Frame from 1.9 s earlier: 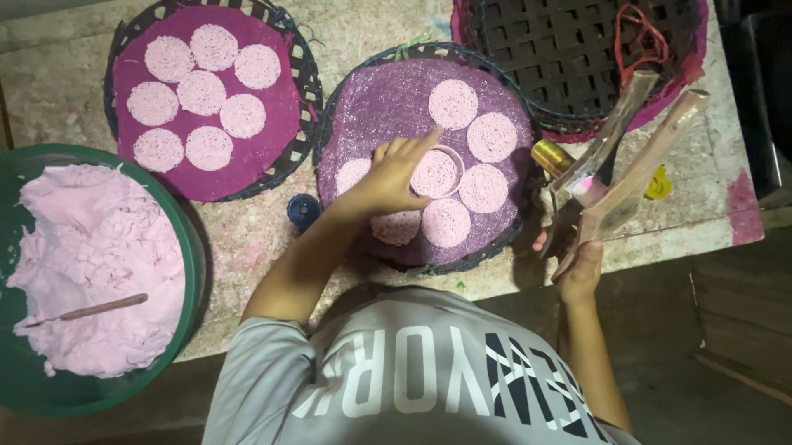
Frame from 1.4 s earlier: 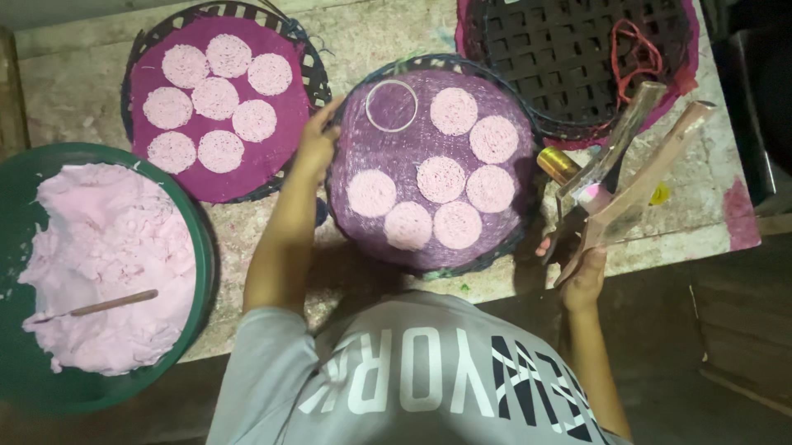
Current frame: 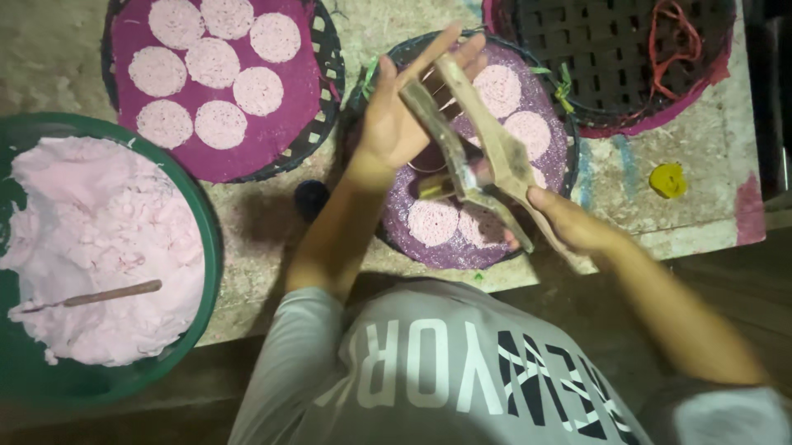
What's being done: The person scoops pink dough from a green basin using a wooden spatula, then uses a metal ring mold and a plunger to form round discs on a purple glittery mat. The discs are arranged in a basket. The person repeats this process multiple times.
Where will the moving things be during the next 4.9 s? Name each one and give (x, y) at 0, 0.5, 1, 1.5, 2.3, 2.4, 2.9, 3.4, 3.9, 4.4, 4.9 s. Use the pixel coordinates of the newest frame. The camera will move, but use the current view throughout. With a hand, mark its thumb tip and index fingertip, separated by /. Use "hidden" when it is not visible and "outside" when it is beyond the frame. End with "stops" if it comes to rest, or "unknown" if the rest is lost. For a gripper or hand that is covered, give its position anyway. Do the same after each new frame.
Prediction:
wooden dough press with brass nozzle: (486, 167) (437, 123) (442, 115) (447, 129) (464, 114) (476, 111) (581, 169) (621, 197) (620, 197) (619, 201) (627, 200)
left hand: (386, 62)/(449, 42) (317, 57)/(338, 73) (335, 43)/(349, 61) (348, 58)/(360, 72) (403, 100)/(410, 92) (410, 125)/(408, 89) (458, 161)/(460, 130) (460, 139)/(459, 142) (440, 135)/(441, 136) (458, 142)/(449, 130) (439, 113)/(443, 118)
right hand: (535, 185)/(502, 210) (462, 140)/(470, 153) (466, 135)/(489, 137) (475, 143)/(490, 157) (492, 138)/(499, 150) (502, 134)/(507, 147) (603, 209)/(560, 196) (634, 244)/(586, 225) (632, 242)/(586, 223) (631, 243)/(589, 221) (637, 246)/(597, 223)

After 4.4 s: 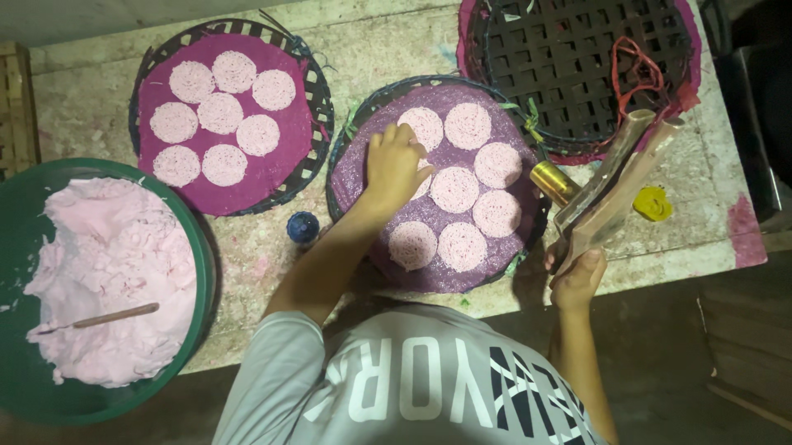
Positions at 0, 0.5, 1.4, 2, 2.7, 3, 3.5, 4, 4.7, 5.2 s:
wooden dough press with brass nozzle: (589, 214) (598, 213) (586, 217) (583, 211) (541, 215) (261, 215) outside outside outside (36, 393)
thin ring mold: (410, 177) (410, 177) (405, 170) (407, 172) (122, 266) (100, 287) (55, 329) stops
left hand: (432, 169)/(424, 159) (413, 145)/(418, 149) (406, 202)/(398, 132) (409, 201)/(403, 138) (158, 266)/(49, 261) (85, 263)/(66, 191) outside outside outside (38, 433)/(76, 394)
right hand: (603, 254)/(566, 236) (610, 257)/(574, 237) (599, 254)/(565, 232) (597, 254)/(562, 232) (527, 247)/(507, 286) (295, 227)/(325, 262) outside/(56, 201) (9, 253)/(83, 237) outside outside

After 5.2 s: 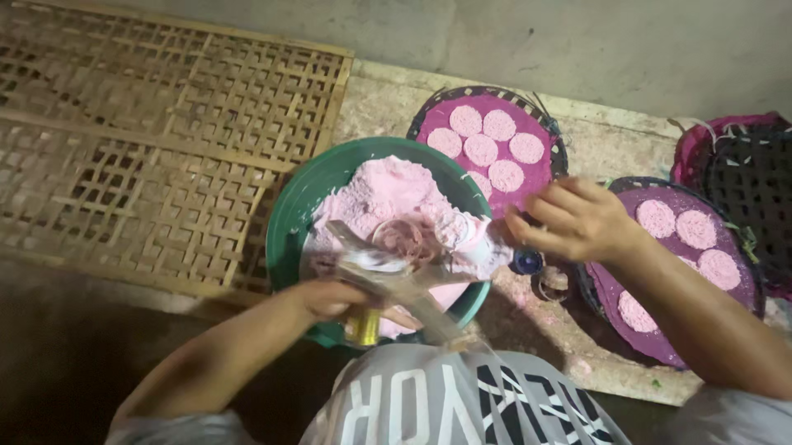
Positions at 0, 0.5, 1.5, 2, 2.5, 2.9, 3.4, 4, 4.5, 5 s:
wooden dough press with brass nozzle: (390, 272) (377, 248) (360, 241) (273, 249) (263, 247) (249, 250) (250, 238) (364, 242) (354, 242) (344, 231)
thin ring mold: (402, 242) hidden hidden (394, 233) (419, 197) stops
wooden spatula: (396, 255) (396, 255) (396, 255) (396, 255) (383, 256) (367, 206) (356, 241) (441, 216) (429, 237) (433, 227)
left hand: (384, 302)/(409, 286) (388, 283)/(389, 274) (379, 270)/(375, 251) (307, 254)/(301, 254) (293, 247)/(283, 243) (291, 254)/(284, 245) (290, 242)/(284, 234) (378, 256)/(358, 206) (368, 246)/(351, 205) (355, 234)/(349, 210)
right hand: (505, 214)/(503, 209) (500, 223)/(501, 205) (482, 232)/(446, 220) (424, 256)/(419, 249) (420, 274)/(402, 245) (407, 218)/(373, 209) (372, 244)/(350, 242) (452, 218)/(457, 212) (489, 248)/(467, 238) (490, 230)/(480, 220)

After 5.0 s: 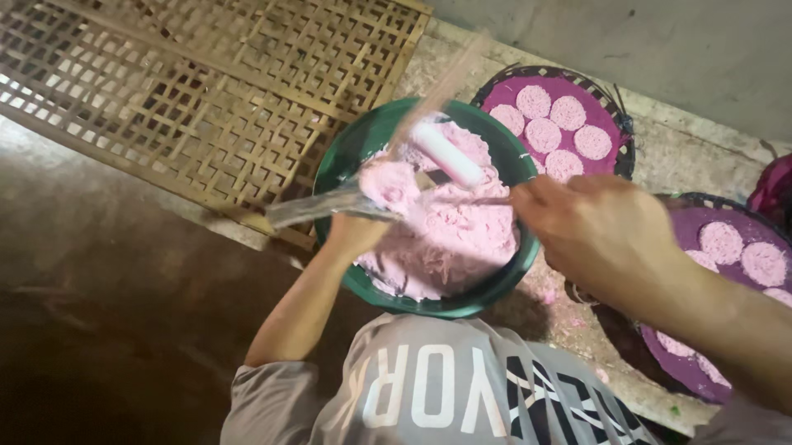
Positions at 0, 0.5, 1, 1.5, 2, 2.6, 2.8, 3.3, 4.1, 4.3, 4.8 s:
wooden dough press with brass nozzle: (390, 189) (378, 170) (365, 146) (319, 128) (489, 259) (505, 294) (566, 298) (791, 335) outside (769, 307) (706, 251)
thin ring mold: (472, 169) (472, 169) (472, 169) (472, 169) (472, 169) (472, 169) (472, 169) (444, 163) (627, 264) (634, 255) (634, 255)
wooden spatula: (483, 201) (475, 196) (431, 223) (418, 239) (413, 234) (408, 228) stops
left hand: (400, 194)/(400, 168) (385, 174)/(372, 141) (383, 159)/(358, 120) (322, 137)/(300, 114) (456, 288)/(481, 271) (503, 313)/(514, 288) (542, 295)/(550, 272) (431, 174)/(432, 169) (601, 276)/(611, 276) (644, 255)/(654, 237) (641, 165)/(658, 171)
right hand: (557, 214)/(546, 201) (516, 212)/(506, 198) (460, 236)/(446, 209) (441, 251)/(423, 223) (577, 230)/(601, 124) (552, 318)/(574, 258) (616, 350)/(640, 259) (747, 400)/(734, 363) (789, 403)/(786, 361) (783, 377)/(735, 327) (759, 274)/(708, 311)

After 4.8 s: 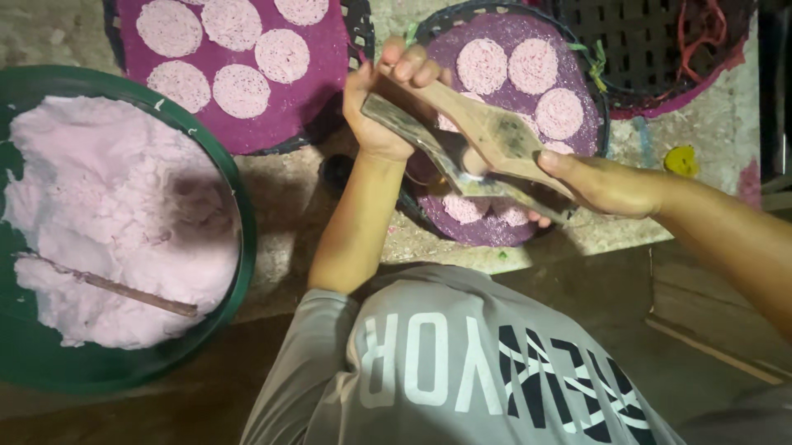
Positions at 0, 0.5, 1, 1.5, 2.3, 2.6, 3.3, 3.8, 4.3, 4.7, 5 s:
wooden dough press with brass nozzle: (485, 151) (468, 138) (444, 132) (461, 126) (508, 116) (557, 142) (577, 179) stops
thin ring mold: (432, 161) (432, 161) (432, 161) (432, 161) (432, 161) (432, 161) (432, 161) (432, 161) (428, 159) (428, 146) (426, 91)
left hand: (363, 61)/(387, 63) (345, 83)/(369, 82) (318, 55)/(347, 65) (352, 45)/(371, 53) (392, 156)/(403, 128) (388, 156)/(403, 135) (406, 158)/(418, 149) (394, 162)/(420, 134) (421, 194)/(412, 115) (423, 187)/(410, 103) (417, 127)/(407, 32)
right hand: (546, 155)/(518, 198) (515, 156)/(524, 190) (480, 155)/(469, 158) (501, 143)/(501, 168) (534, 150)/(515, 153) (587, 192)/(538, 173) (605, 228)/(559, 197) stops

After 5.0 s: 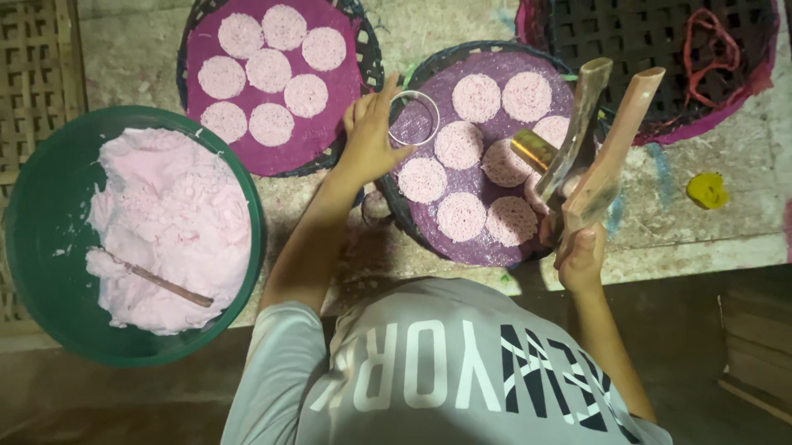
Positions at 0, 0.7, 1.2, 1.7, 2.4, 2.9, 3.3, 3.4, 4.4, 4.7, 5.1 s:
wooden dough press with brass nozzle: (575, 188) (663, 141) (643, 13) (658, 24) (658, 24) (658, 24) (658, 24) (658, 24) (658, 24) (637, 7) (589, 112)
thin ring mold: (412, 119) (386, 99) (356, 253) (368, 251) (368, 251) (368, 251) (368, 251) (368, 251) (368, 251) (368, 251) hidden
woven basket with purple glittery mat: (488, 152) (488, 152) (488, 152) (500, 145) (477, 145) (341, 198) (99, 267) outside outside hidden hidden
left hand: (415, 151)/(390, 72) (363, 95)/(359, 94) (341, 241)/(336, 235) (386, 176)/(376, 151) (346, 205)/(349, 179) (294, 294)/(244, 234) (137, 365)/(72, 305) (47, 407)/outside outside (90, 289)/(52, 293) (378, 197)/(375, 172)
right hand: (596, 237)/(559, 212) (653, 179)/(628, 160) (632, 75)/(681, 47) (598, 194)/(606, 171) (619, 180)/(635, 130) (523, 221)/(544, 161) (358, 253)/(381, 177) (302, 270)/(303, 187) (478, 158)/(487, 140) (598, 81)/(680, 38) (606, 169)/(637, 129)

